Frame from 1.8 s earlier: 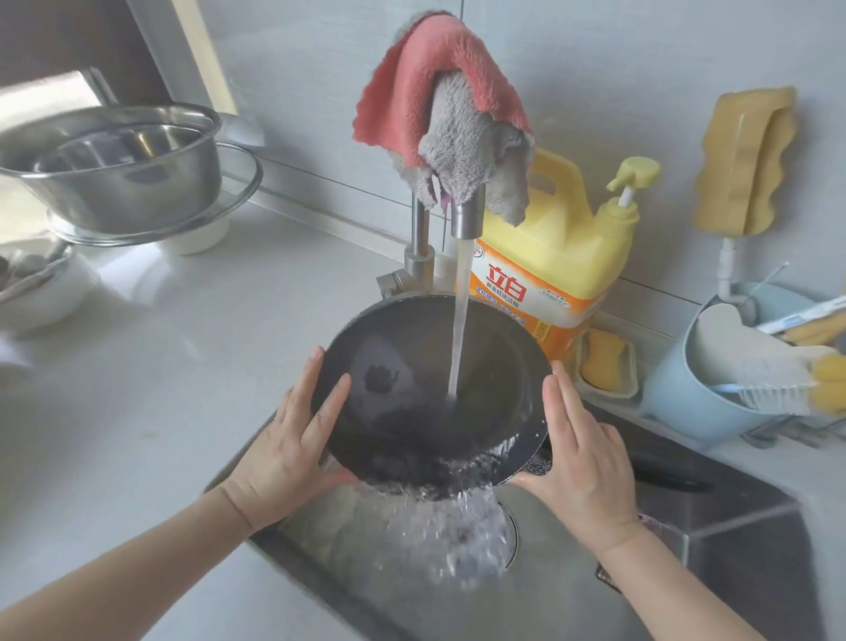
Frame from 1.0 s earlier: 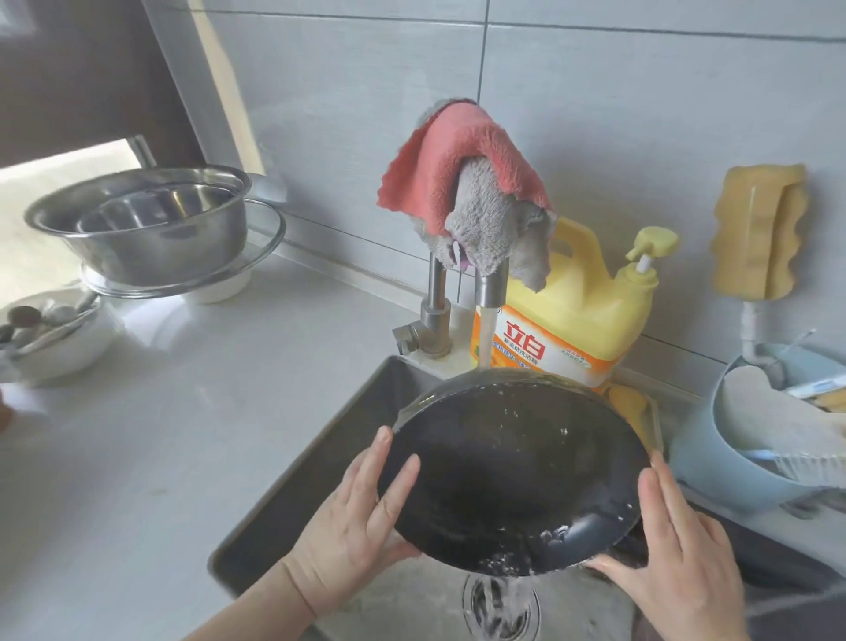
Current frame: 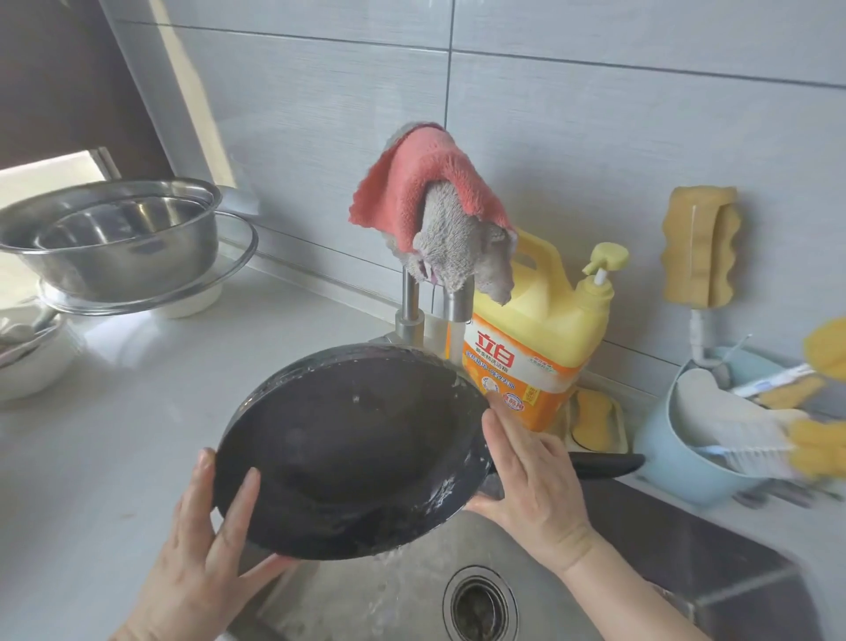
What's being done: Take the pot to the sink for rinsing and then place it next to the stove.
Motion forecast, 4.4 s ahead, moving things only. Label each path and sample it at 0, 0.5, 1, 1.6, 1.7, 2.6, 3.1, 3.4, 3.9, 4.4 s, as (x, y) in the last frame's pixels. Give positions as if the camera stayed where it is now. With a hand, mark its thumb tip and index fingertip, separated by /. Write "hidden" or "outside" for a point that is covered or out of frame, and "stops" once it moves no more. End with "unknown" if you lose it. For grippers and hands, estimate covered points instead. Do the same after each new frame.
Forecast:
black frying pan: (353, 452) (426, 448) (496, 459) (534, 466) (522, 472) (439, 549) (441, 559) (434, 567) stops
left hand: (301, 529)/(256, 459) (362, 520)/(324, 444) (414, 524)/(390, 442) (434, 551)/(431, 430) (428, 560)/(425, 428) (369, 612)/(384, 489) (367, 609)/(393, 497) (363, 613)/(390, 508) (362, 610)/(389, 512) (401, 519)/(389, 463)
right hand: (455, 510)/(485, 402) (511, 533)/(549, 411) (573, 515)/(628, 439) (601, 533)/(660, 453) (570, 564)/(637, 460) outside/(525, 502) outside/(518, 523) outside/(510, 531) outside/(508, 533) outside/(506, 532)

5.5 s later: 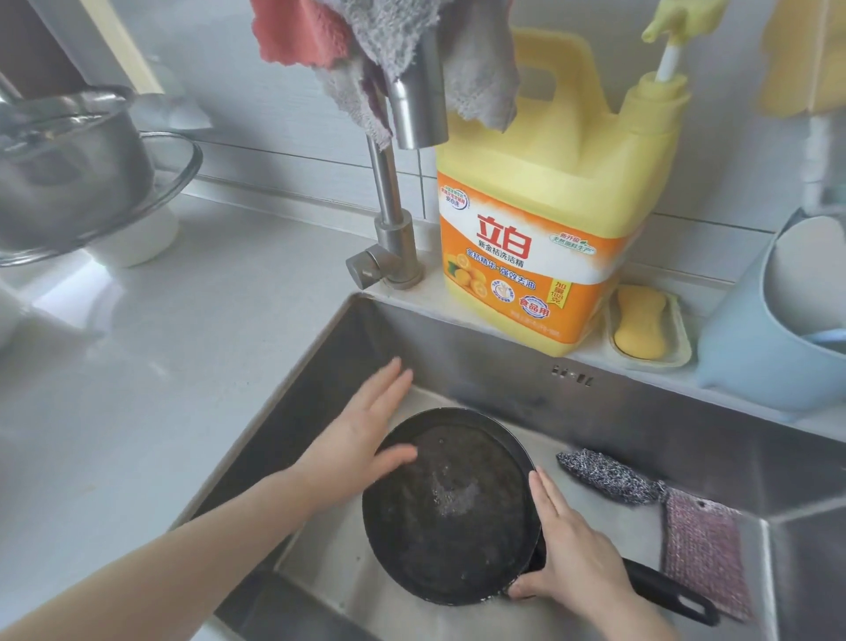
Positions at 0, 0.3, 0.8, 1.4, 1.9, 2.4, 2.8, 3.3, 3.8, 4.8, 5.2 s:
black frying pan: (452, 505) (451, 504) (451, 503) (455, 511) (452, 476) (463, 427) (486, 383) (573, 126) hidden hidden hidden
left hand: (419, 446)/(410, 365) (383, 508)/(378, 423) (379, 551)/(406, 440) (366, 550)/(418, 439) (376, 529)/(404, 411) (348, 506)/(368, 406) (301, 460)/(343, 379) unknown
right hand: (506, 592)/(535, 461) (506, 587)/(533, 459) (504, 591)/(534, 457) (521, 604)/(537, 463) (512, 587)/(554, 427) (568, 544)/(614, 389) (625, 489)/(757, 355) unknown

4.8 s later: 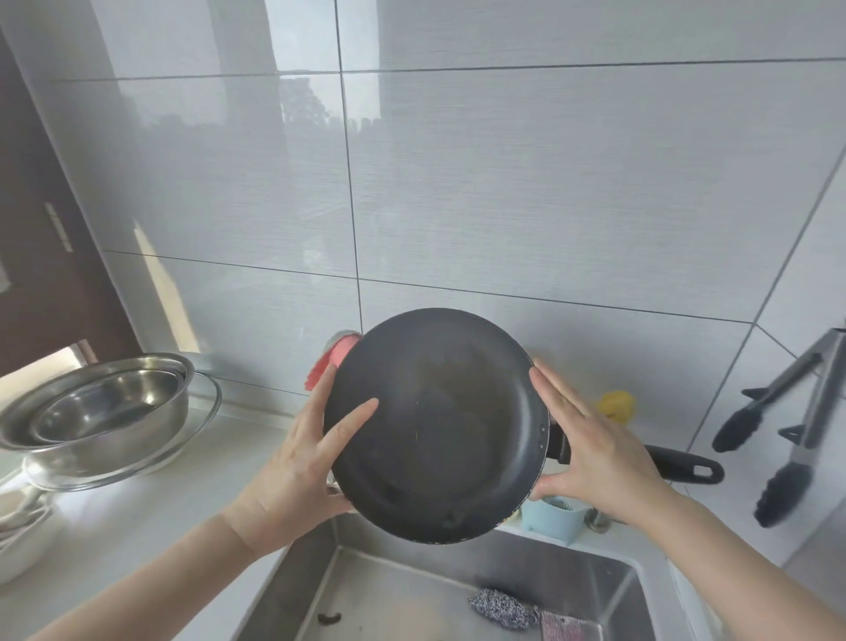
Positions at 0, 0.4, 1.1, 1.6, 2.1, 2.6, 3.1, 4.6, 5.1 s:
black frying pan: (436, 424) (439, 464) (471, 622) outside outside hidden hidden hidden hidden
left hand: (367, 497)/(377, 400) (357, 537)/(383, 422) outside/(408, 546) outside/(463, 567) outside unknown
right hand: (523, 497)/(534, 363) (535, 534)/(534, 391) outside/(580, 518) outside/(671, 574) unknown

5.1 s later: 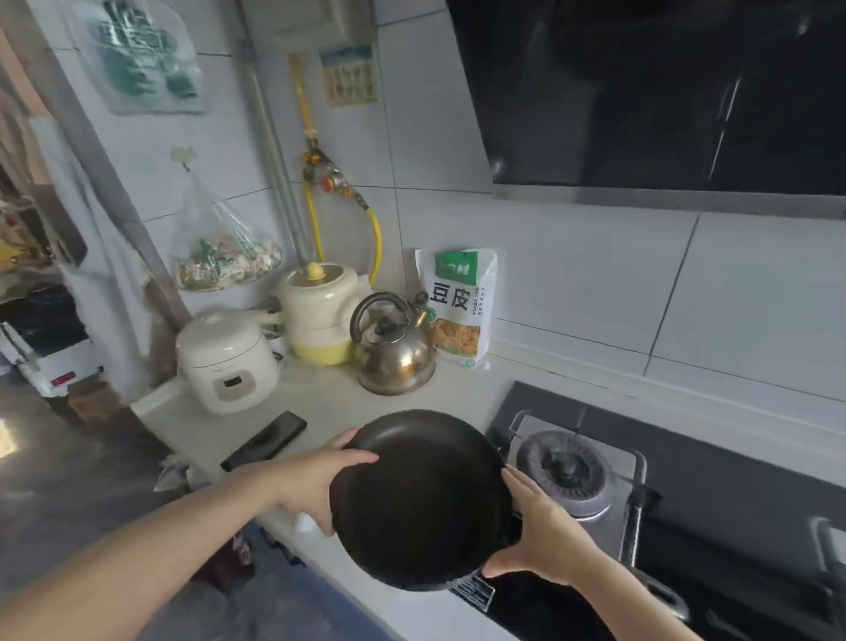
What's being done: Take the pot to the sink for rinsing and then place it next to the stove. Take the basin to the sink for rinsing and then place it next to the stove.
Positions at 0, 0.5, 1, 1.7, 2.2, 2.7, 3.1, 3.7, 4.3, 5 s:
black frying pan: (422, 498) (411, 487) (397, 456) (400, 443) (394, 440) (393, 441) (393, 442) (396, 429) (396, 429) hidden
left hand: (339, 526)/(382, 447) (339, 498)/(389, 445) (355, 457)/(389, 401) (368, 422)/(410, 393) (353, 422)/(406, 391) (353, 424)/(405, 392) (353, 420)/(402, 398) (383, 433)/(425, 396) (492, 532)/(557, 458) unknown
right hand: (474, 577)/(501, 457) (439, 563)/(481, 470) (404, 513)/(465, 456) (384, 493)/(456, 471) (372, 487)/(447, 468) (373, 486)/(450, 470) (373, 486)/(447, 475) (387, 475)/(449, 455) outside unknown

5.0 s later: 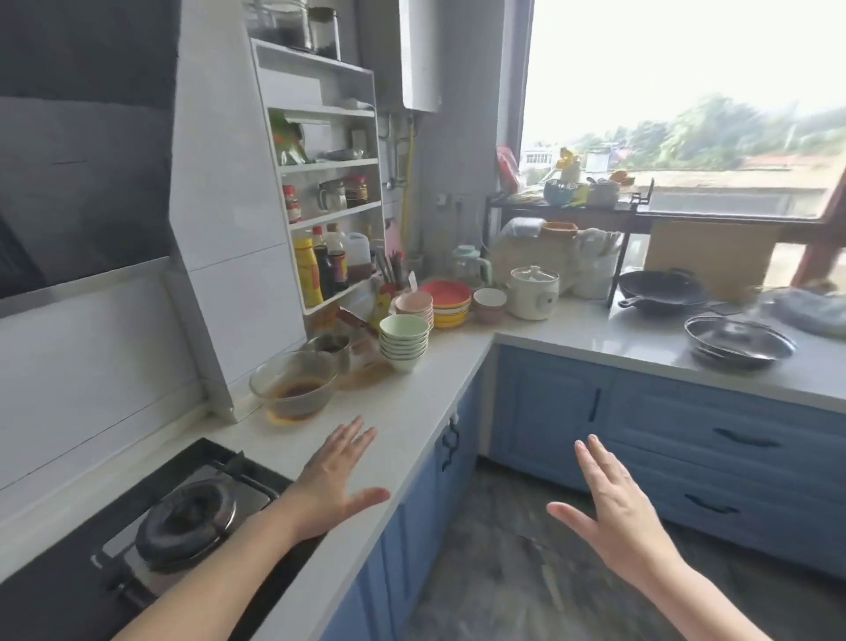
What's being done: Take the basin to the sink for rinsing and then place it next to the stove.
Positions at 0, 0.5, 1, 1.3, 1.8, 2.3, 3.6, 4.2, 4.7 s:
steel basin with two black handles: (738, 341) (738, 341) (738, 341) (738, 341) (738, 341) (738, 341) (739, 340) (744, 338) outside
left hand: (392, 490)/(375, 421) (555, 343)/(550, 314) (704, 314)/(691, 296) (754, 301)/(737, 288) (749, 299)/(730, 291) (745, 319)/(720, 315) (712, 333)/(694, 316) (723, 332)/(700, 317) outside/(829, 310)
right hand: (548, 497)/(584, 434) (681, 388)/(720, 353) (825, 344)/outside outside (816, 299)/(823, 299) (777, 330)/(785, 320) (776, 337)/(794, 331) (773, 333)/(801, 334) outside

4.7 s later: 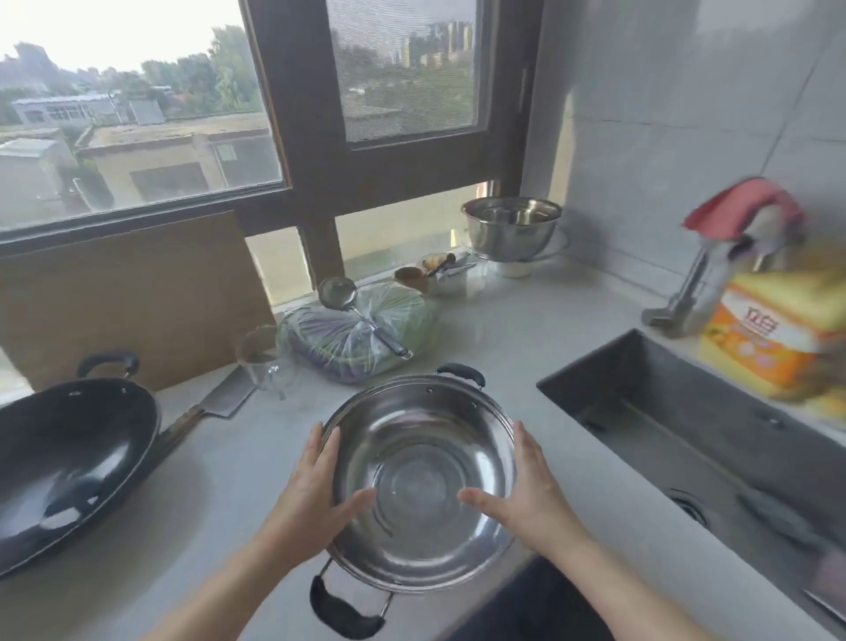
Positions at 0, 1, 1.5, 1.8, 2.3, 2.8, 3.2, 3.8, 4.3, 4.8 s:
steel basin with two black handles: (419, 482) (705, 405) (675, 422) (657, 441) (656, 438) (662, 431) (662, 431) (662, 431) (651, 449) (662, 441)
left hand: (373, 483)/(332, 419) (685, 372)/(650, 343) (650, 384)/(643, 367) (637, 401)/(631, 387) (648, 396)/(638, 387) (674, 345)/(671, 319) (682, 335)/(678, 310) (675, 339)/(679, 313) stops
right hand: (460, 490)/(520, 411) (750, 423)/(817, 441) (709, 450)/(744, 437) (690, 461)/(715, 457) (687, 466)/(719, 462) (721, 447)/(754, 443) (721, 419)/(751, 409) (710, 467)/(756, 438) (664, 508)/(698, 520) (673, 493)/(736, 478)

